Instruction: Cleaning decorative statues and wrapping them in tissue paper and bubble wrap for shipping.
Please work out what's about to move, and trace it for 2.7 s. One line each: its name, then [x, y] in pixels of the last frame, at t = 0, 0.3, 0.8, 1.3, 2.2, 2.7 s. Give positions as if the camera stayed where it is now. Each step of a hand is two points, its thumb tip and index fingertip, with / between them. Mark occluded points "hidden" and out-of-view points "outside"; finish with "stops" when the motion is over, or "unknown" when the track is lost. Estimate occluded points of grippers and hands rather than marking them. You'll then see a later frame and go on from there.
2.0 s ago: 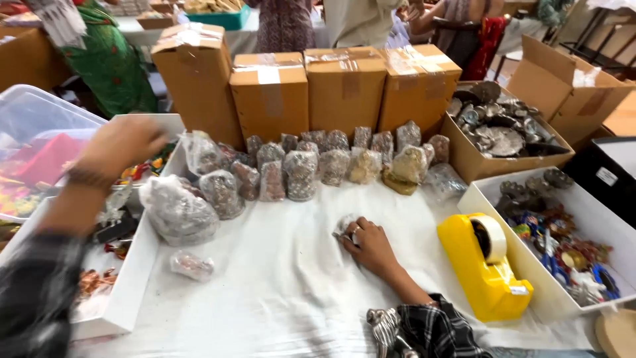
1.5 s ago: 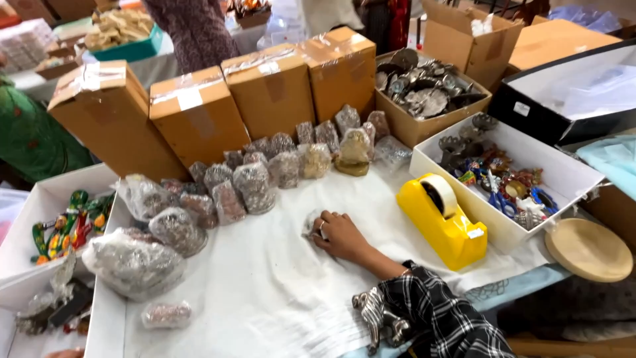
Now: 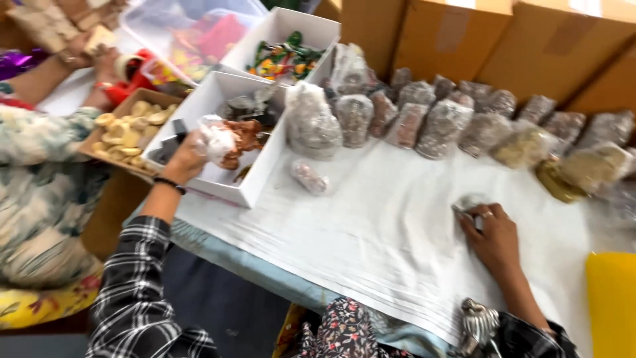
small white cleaning cloth: [469, 207] [469, 207] [469, 207] [469, 207] [469, 207] [426, 210]
crumpled translucent white wrapper: [215, 138] [204, 139] [139, 114] [212, 169] [212, 169] [265, 140]
left hand: [210, 152]/[217, 137] [213, 146]/[215, 130] [152, 96]/[180, 83] [223, 144]/[231, 125] [237, 122]/[233, 121] [225, 66]/[248, 89]
right hand: [461, 217]/[469, 213] [459, 217]/[469, 213] [459, 218]/[470, 213] [457, 218]/[468, 213] [460, 218]/[470, 214] [431, 216]/[437, 194]

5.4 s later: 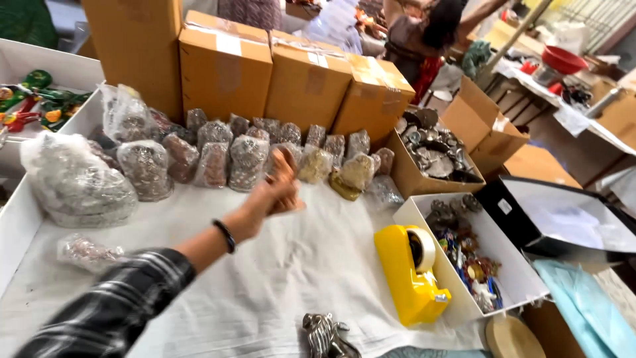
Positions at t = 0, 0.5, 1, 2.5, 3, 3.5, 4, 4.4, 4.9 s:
copper-colored deity statue: [284, 182] [306, 222] [297, 226] [284, 214] stops
small white cleaning cloth: hidden hidden [315, 235] [282, 234] [294, 219] [292, 222] [298, 222] [289, 225] [293, 229]
left hand: [295, 187]/[290, 187] [309, 242]/[309, 213] [304, 245]/[294, 205] [278, 241]/[276, 215] [284, 247]/[276, 217] [285, 248]/[274, 214] [283, 245]/[272, 212] [284, 247]/[270, 216] [286, 247]/[274, 217]

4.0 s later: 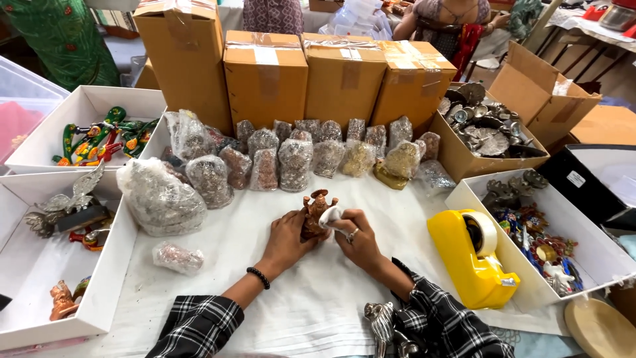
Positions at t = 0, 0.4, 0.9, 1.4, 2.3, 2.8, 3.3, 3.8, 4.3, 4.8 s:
small white cleaning cloth: [331, 217] [322, 221] [327, 224] [329, 214] [331, 211] [335, 204] [345, 204] [344, 211] [324, 213] [337, 209]
right hand: [333, 233]/[330, 224] [328, 226]/[334, 213] [331, 223]/[335, 214] [338, 222]/[339, 211] [333, 225]/[331, 204] [332, 223]/[332, 197] [344, 217]/[340, 206] [342, 219]/[338, 208] [331, 224]/[327, 203] [346, 211]/[346, 203]

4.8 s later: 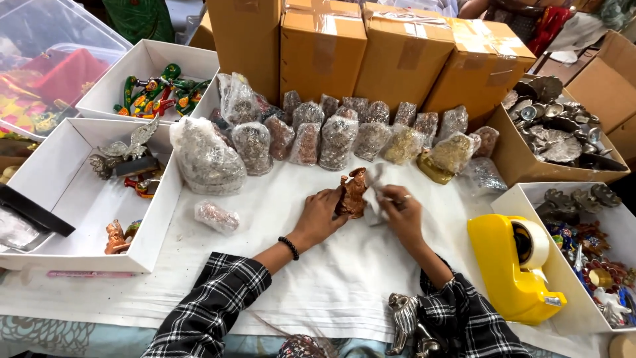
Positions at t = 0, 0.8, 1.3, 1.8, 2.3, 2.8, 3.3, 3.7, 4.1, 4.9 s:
small white cleaning cloth: [377, 192] [372, 182] [376, 196] [373, 188] [373, 187] [366, 196] [366, 196] [369, 194] [378, 203] [373, 206]
left hand: [347, 218]/[341, 187] [347, 219]/[339, 187] [347, 218]/[338, 187] [348, 219]/[339, 189] [348, 219]/[339, 189] [346, 219]/[341, 188] [358, 217]/[348, 201] [353, 210]/[349, 190] [352, 214]/[352, 197] [352, 214]/[348, 176]
right hand: [386, 196]/[388, 187] [377, 201]/[382, 185] [383, 203]/[379, 191] [375, 206]/[371, 186] [373, 207]/[370, 186] [366, 216]/[365, 203] [374, 209]/[370, 199] [375, 208]/[378, 189] [385, 207]/[382, 200] [374, 203]/[377, 196]

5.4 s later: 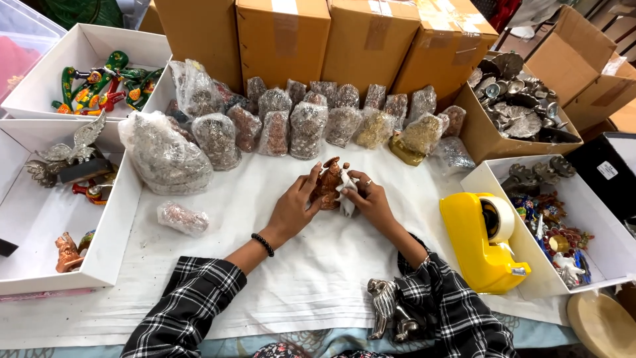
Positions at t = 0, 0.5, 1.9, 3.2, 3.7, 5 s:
small white cleaning cloth: [347, 191] [348, 193] [329, 198] [334, 204] [334, 197] [352, 166]
left hand: [323, 200]/[318, 162] [323, 203]/[317, 161] [320, 210]/[326, 183] [324, 207]/[331, 193] [340, 248]/[342, 250] [322, 184]/[314, 158]
right hand: [344, 191]/[347, 177] [346, 190]/[347, 182] [335, 209]/[333, 198] [338, 213]/[335, 209] [338, 212]/[330, 195] [354, 171]/[356, 160]

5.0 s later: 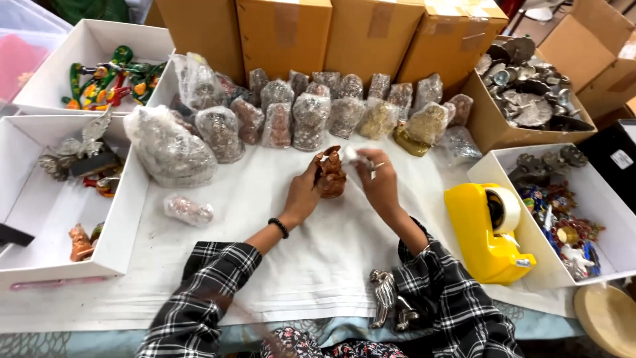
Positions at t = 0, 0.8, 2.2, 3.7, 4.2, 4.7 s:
copper-colored deity statue: [331, 173] [333, 195] [333, 184] [329, 185] [329, 185] [326, 195]
small white cleaning cloth: [357, 159] [355, 199] [346, 201] [321, 188] [323, 187] [278, 166]
left hand: [327, 177]/[319, 151] [318, 181]/[325, 161] [337, 208]/[334, 164] [306, 159]/[320, 162] [320, 164]/[325, 172] [289, 158]/[302, 164]
right hand: [358, 164]/[361, 152] [352, 179]/[350, 169] [343, 191]/[340, 186] [321, 217]/[329, 192] [326, 207]/[323, 193] [323, 209]/[323, 198]

